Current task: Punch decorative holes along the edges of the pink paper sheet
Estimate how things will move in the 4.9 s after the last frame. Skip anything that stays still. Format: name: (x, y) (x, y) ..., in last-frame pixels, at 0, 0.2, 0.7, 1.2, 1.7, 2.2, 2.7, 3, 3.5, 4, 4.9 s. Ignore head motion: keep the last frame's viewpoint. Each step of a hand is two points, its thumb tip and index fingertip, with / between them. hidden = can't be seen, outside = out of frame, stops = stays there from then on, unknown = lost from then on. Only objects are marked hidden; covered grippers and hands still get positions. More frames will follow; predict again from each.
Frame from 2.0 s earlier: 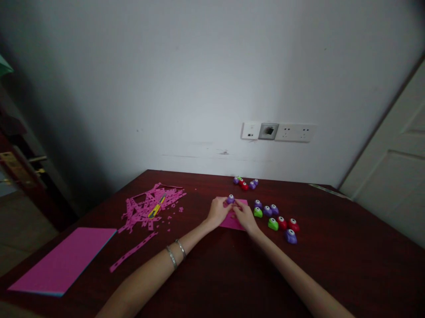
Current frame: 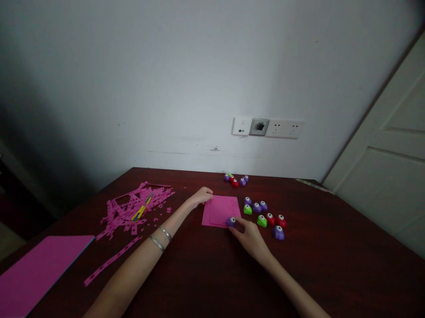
small pink paper sheet with punched edge: (224, 209) (224, 210) (224, 210) (222, 208) (221, 201) (223, 203) (224, 204) (224, 204) (224, 205) (227, 209) (229, 210)
left hand: (212, 198)/(214, 197) (212, 197)/(218, 196) (217, 196)/(220, 198) (218, 197)/(219, 198) (215, 190)/(215, 192) (217, 192)/(217, 194) (218, 193)/(218, 196) (219, 193)/(219, 196) (218, 194)/(219, 196) (221, 198)/(221, 201) (217, 216)/(219, 205)
right hand: (231, 227)/(226, 223) (232, 227)/(226, 223) (231, 230)/(224, 221) (231, 230)/(226, 221) (236, 220)/(235, 217) (236, 223)/(237, 222) (235, 222)/(236, 224) (234, 222)/(236, 224) (235, 223)/(237, 225) (232, 226)/(236, 229) (231, 230)/(233, 231)

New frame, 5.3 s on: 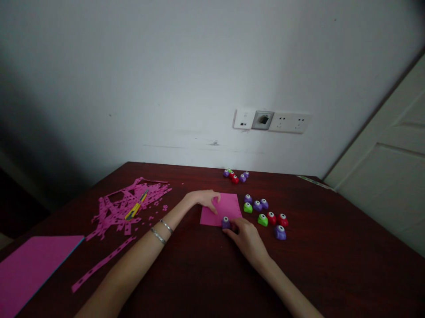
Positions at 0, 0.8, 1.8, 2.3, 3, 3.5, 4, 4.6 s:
purple craft punch: (226, 223) (226, 224) (227, 225) (226, 224) (226, 226) (226, 224) (225, 224) (272, 200)
left hand: (216, 215)/(218, 204) (225, 198)/(215, 201) (231, 222)/(219, 229) (233, 219)/(217, 227) (220, 199)/(218, 198) (219, 210)/(218, 203) stops
right hand: (227, 229)/(230, 230) (230, 219)/(234, 222) (221, 220)/(235, 228) (219, 221)/(233, 227) (223, 219)/(234, 234) (224, 221)/(234, 223) (222, 225)/(229, 227) (267, 200)/(275, 210)

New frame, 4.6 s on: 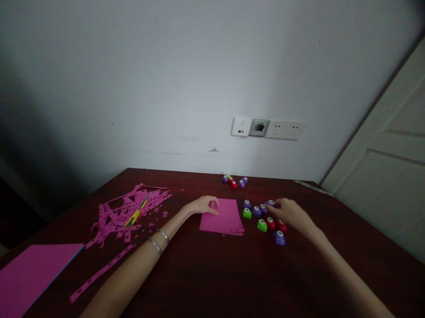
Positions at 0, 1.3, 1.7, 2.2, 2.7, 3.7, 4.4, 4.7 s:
purple craft punch: (270, 205) (277, 212) stops
purple craft punch: (225, 178) (225, 178) (225, 178) (225, 178) (226, 178) (225, 178) (219, 176) (219, 190)
left hand: (219, 216)/(218, 208) (219, 215)/(218, 208) (219, 212)/(218, 210) (222, 183)/(220, 178) (228, 182)/(223, 179) (227, 181)/(223, 179) (219, 178)/(216, 177) (219, 194)/(217, 189)
right hand: (265, 205)/(273, 215) (241, 217)/(238, 218) (233, 223)/(235, 227) stops

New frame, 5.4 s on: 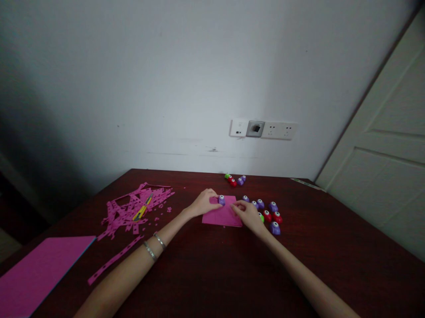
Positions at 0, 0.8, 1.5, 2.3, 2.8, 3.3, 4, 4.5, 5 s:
small pink paper sheet with punched edge: (228, 212) (228, 212) (227, 209) (227, 208) (226, 202) (229, 200) (229, 201) (230, 196) (230, 193)
purple craft punch: (222, 201) (225, 203) (231, 220) (229, 221) (231, 215) (233, 215) (234, 216) (237, 212) (239, 210)
left hand: (222, 206)/(221, 201) (222, 210)/(222, 203) (218, 200)/(216, 200) (220, 203)/(219, 199) (220, 191)/(217, 194) (221, 189)/(220, 192) (221, 190)/(219, 193) (220, 186)/(219, 188) (220, 183)/(219, 185)
right hand: (232, 205)/(232, 207) (223, 204)/(228, 212) (230, 223)/(235, 228) (231, 226)/(233, 228) (233, 221)/(231, 221) (233, 220)/(234, 225) (233, 219)/(238, 228) (236, 215)/(238, 222) (238, 212)/(239, 218)

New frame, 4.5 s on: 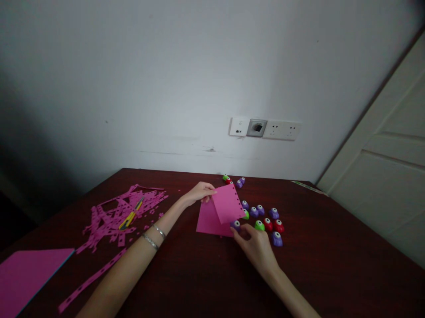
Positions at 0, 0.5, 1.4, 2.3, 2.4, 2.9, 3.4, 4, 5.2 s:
small pink paper sheet with punched edge: (228, 203) (228, 201) (229, 206) (227, 212) (227, 213) (226, 216) (226, 216) (226, 215) (225, 212)
purple craft punch: (236, 225) (238, 222) (233, 226) (224, 228) (223, 229) (222, 232) (222, 231) (220, 232) (221, 235)
left hand: (217, 192)/(216, 194) (218, 189)/(216, 191) (220, 195)/(218, 196) (219, 200)/(217, 203) (219, 202)/(217, 204) (217, 207)/(215, 210) (217, 208)/(215, 211) (218, 209)/(216, 211) (227, 221)/(213, 233)
right hand: (234, 228)/(236, 235) (236, 224)/(238, 229) (231, 229)/(233, 234) (224, 231)/(228, 238) (223, 232)/(227, 238) (225, 240)/(228, 240) (225, 239)/(224, 234) (224, 239)/(222, 233) (220, 227)/(231, 237)

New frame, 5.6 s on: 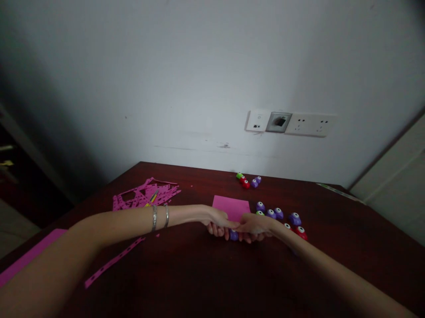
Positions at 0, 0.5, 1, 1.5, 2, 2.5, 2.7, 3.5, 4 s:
purple craft punch: (234, 235) (234, 235) (233, 235) (233, 236) (235, 233) (235, 242) (255, 232) (311, 230) hidden
left hand: (243, 227)/(226, 240) (240, 226)/(226, 238) (237, 223)/(226, 220) (226, 207)/(225, 207) stops
right hand: (232, 230)/(243, 241) (232, 232)/(241, 241) (233, 228)/(241, 243) (234, 229)/(242, 235) (231, 235)/(239, 239) (234, 245)/(241, 250) (253, 234)/(261, 246) (306, 230)/(312, 237) (282, 223)/(287, 231)

